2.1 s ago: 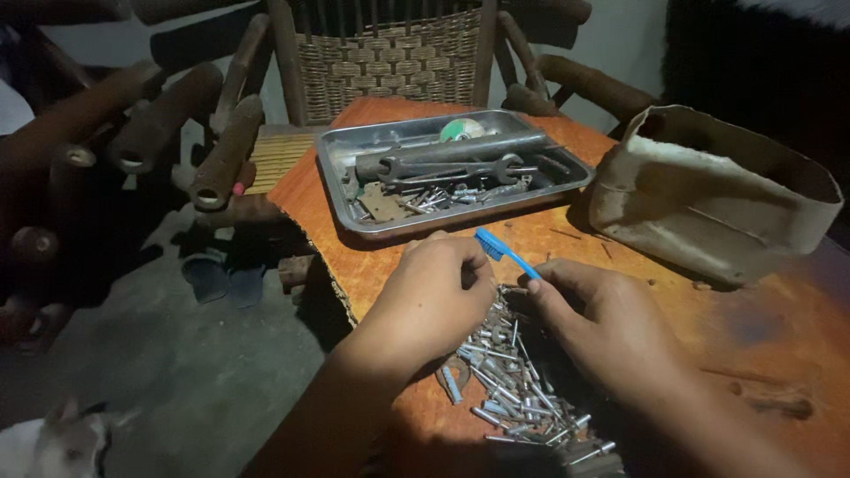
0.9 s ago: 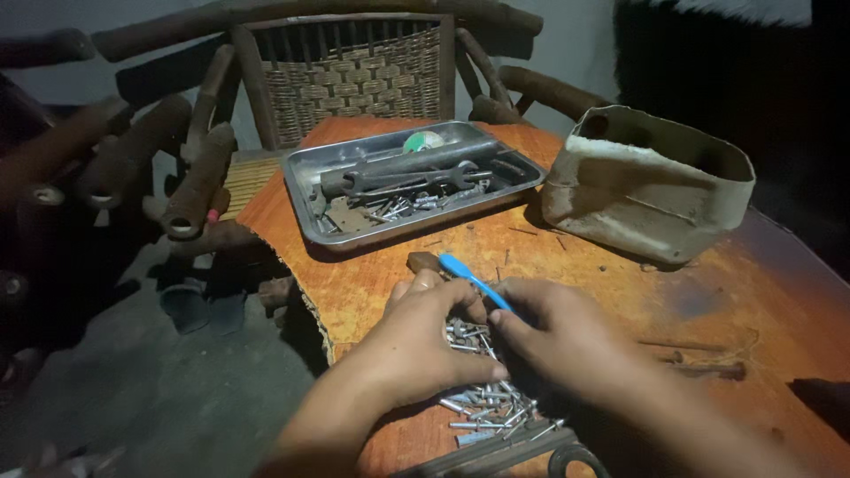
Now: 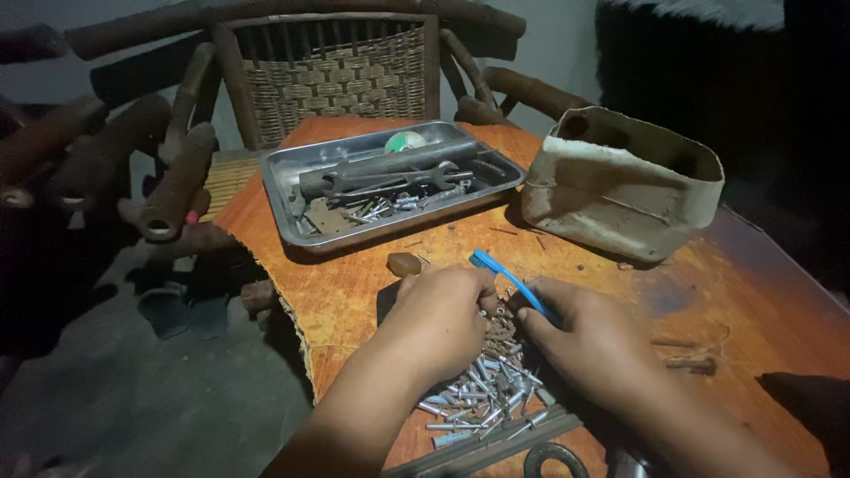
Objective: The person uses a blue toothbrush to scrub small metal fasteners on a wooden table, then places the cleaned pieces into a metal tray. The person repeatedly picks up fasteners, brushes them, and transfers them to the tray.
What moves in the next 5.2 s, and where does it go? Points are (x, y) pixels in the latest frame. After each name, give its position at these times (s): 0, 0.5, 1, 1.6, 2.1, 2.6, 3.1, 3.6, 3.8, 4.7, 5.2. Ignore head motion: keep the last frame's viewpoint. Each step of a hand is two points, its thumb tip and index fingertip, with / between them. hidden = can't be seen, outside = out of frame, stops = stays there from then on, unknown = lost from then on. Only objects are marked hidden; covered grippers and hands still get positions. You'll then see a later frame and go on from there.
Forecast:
blue toothbrush: (518, 284) (518, 294) (523, 287) (519, 276) (535, 258) (501, 281) (494, 266) (488, 277) (496, 267) (485, 300) (484, 301)
thin rusty nail: hidden hidden hidden (480, 293) (456, 257) hidden hidden hidden hidden (421, 185) hidden
left hand: (481, 325)/(486, 316) (481, 327)/(475, 318) (504, 324)/(489, 283) (480, 292)/(478, 279) (467, 255)/(471, 249) (438, 263)/(452, 253) (442, 255)/(450, 258) (438, 258)/(447, 255) (438, 253)/(447, 256) (420, 198)/(424, 190) (409, 191)/(410, 181)
right hand: (519, 318)/(526, 308) (524, 322)/(527, 307) (522, 320)/(529, 314) (538, 299)/(524, 289) (549, 276)/(539, 285) (520, 300)/(515, 286) (514, 287)/(509, 290) (514, 295)/(504, 289) (518, 288)/(505, 279) (496, 314)/(504, 325) (498, 315)/(501, 315)

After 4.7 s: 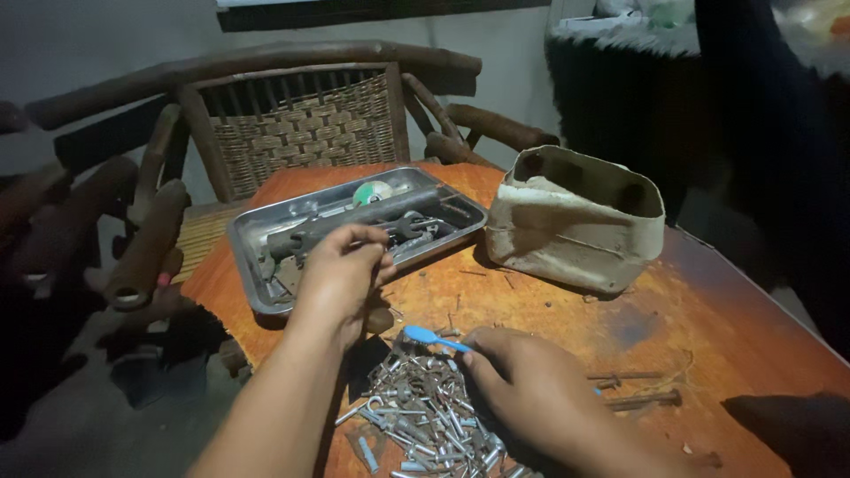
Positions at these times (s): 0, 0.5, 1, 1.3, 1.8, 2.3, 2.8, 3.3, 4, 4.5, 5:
blue toothbrush: (453, 345) (451, 347) (450, 351) (452, 352) (475, 330) (477, 334) (479, 332) (487, 301) (482, 299) (466, 331) (466, 332)
short dark screw: hidden hidden hidden hidden hidden hidden hidden (443, 292) (432, 302) (395, 266) hidden
left hand: (382, 246)/(385, 236) (372, 237)/(371, 227) (353, 260)/(360, 252) (368, 272)/(366, 255) (433, 347)/(420, 334) (431, 343)/(430, 326) (422, 338)/(428, 333) (443, 303)/(443, 302) (429, 310)/(434, 305) (393, 272)/(393, 268) (345, 266)/(356, 252)
right hand: (464, 360)/(474, 369) (465, 362)/(469, 359) (460, 365)/(470, 366) (464, 367)/(473, 370) (484, 344)/(497, 355) (484, 359)/(490, 346) (491, 357)/(496, 349) (498, 317)/(505, 322) (497, 320)/(496, 316) (477, 345)/(487, 354) (479, 346)/(489, 354)

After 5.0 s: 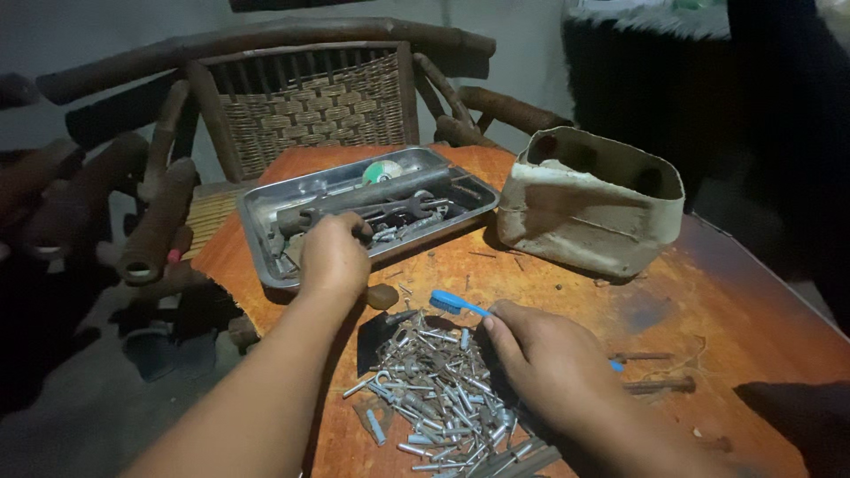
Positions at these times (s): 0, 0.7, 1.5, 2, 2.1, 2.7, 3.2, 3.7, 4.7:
blue toothbrush: (475, 309) (477, 303) (478, 302) (478, 306) (479, 307) (478, 303) (478, 303) (478, 302) (491, 290)
left hand: (355, 242)/(366, 229) (376, 302)/(379, 283) (403, 300)/(406, 293) (409, 296)/(408, 294) (407, 280)/(408, 277) (385, 254)/(389, 245) (389, 274)/(395, 272) (366, 214)/(364, 207) (475, 275)/(483, 258)
right hand: (488, 323)/(498, 331) (494, 321)/(494, 314) (493, 319)/(494, 316) (496, 325)/(498, 324) (495, 323)/(496, 320) (494, 320)/(497, 319) (491, 319)/(497, 322) (495, 320)/(494, 316) (506, 307)/(511, 314)

